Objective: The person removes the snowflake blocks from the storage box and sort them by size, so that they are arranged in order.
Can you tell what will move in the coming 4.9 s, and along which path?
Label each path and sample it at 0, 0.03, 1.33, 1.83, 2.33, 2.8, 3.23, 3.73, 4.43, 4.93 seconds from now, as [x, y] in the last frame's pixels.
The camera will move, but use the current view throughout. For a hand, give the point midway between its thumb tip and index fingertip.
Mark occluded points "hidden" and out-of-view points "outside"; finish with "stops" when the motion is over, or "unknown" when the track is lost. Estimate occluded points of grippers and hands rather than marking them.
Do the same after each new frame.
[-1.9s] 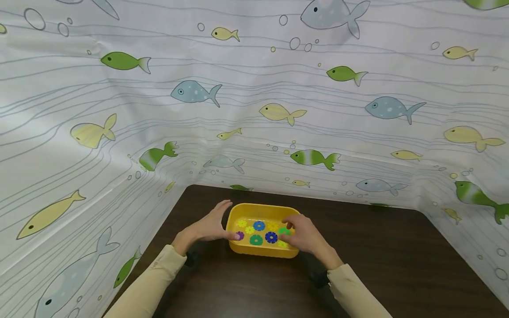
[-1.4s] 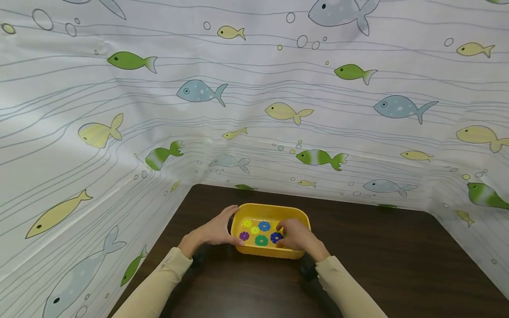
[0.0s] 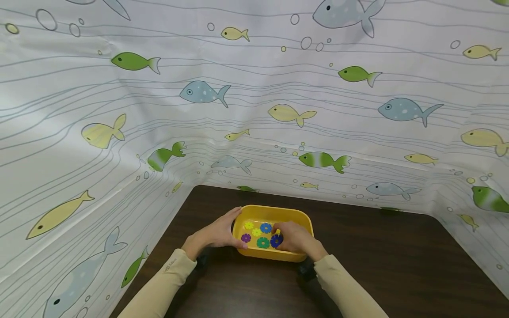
dark blue snowflake block: [277, 240] [277, 240] [285, 233] [299, 230] [316, 230] [323, 235] [320, 242] stops
right hand: [270, 245] [271, 245] [279, 238] [294, 235] [311, 234] [319, 239] [316, 245] [313, 245] [313, 241] [312, 228]

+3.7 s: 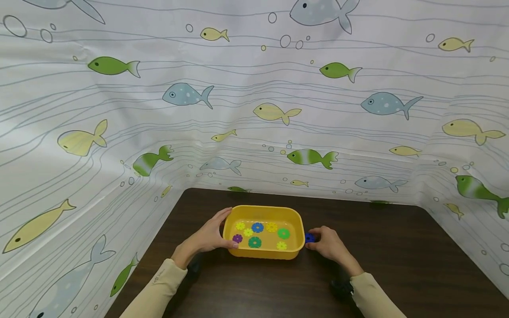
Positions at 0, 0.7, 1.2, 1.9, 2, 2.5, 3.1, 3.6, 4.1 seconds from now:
right hand: [304, 242] [304, 238] [302, 225] [277, 233] [277, 237] stops

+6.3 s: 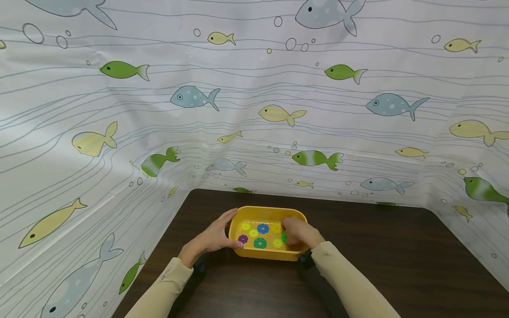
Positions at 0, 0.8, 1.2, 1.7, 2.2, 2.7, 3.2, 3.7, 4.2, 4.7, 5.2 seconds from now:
light green snowflake block: [285, 238] [283, 233] [286, 232] [294, 229] [310, 230] [324, 236] [326, 241] stops
right hand: [283, 241] [280, 241] [280, 237] [290, 235] [305, 234] [319, 239] [322, 244] [321, 244] [322, 244] [323, 238] [318, 227]

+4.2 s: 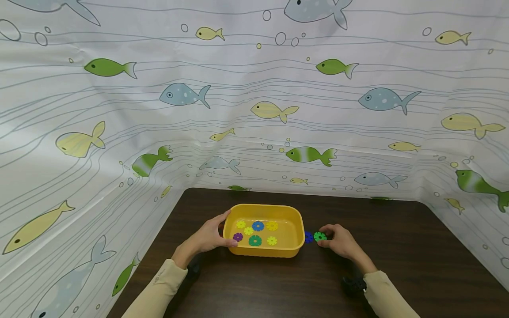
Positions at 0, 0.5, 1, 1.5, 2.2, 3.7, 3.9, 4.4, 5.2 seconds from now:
large yellow snowflake block: [272, 226] [272, 226] [272, 226] [272, 226] [272, 226] [270, 226] [270, 225] [272, 222] [283, 224]
right hand: [316, 240] [318, 235] [312, 223] [287, 220] [271, 225] [264, 234] [263, 233] [267, 231] [278, 227]

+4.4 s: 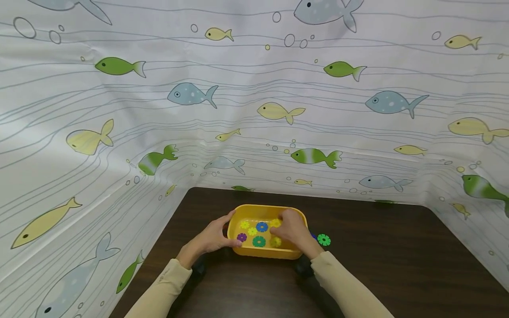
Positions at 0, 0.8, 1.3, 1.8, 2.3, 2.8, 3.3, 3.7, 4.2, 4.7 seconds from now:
large yellow snowflake block: [276, 223] [288, 226] [299, 225] [315, 228] [328, 232] [338, 236] stops
right hand: [271, 232] [283, 228] [295, 228] [311, 232] [325, 235] [335, 240] [336, 242] [336, 242] [335, 241] [326, 234]

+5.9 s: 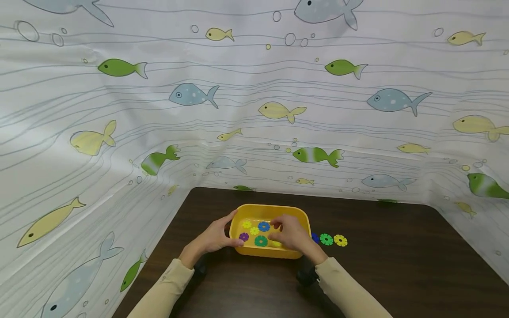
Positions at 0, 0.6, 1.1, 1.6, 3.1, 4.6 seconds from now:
teal green snowflake block: [261, 241] [261, 241] [260, 241] [261, 239] [271, 234] [336, 233]
right hand: [265, 235] [257, 242] [255, 244] [256, 243] [266, 239] [335, 237]

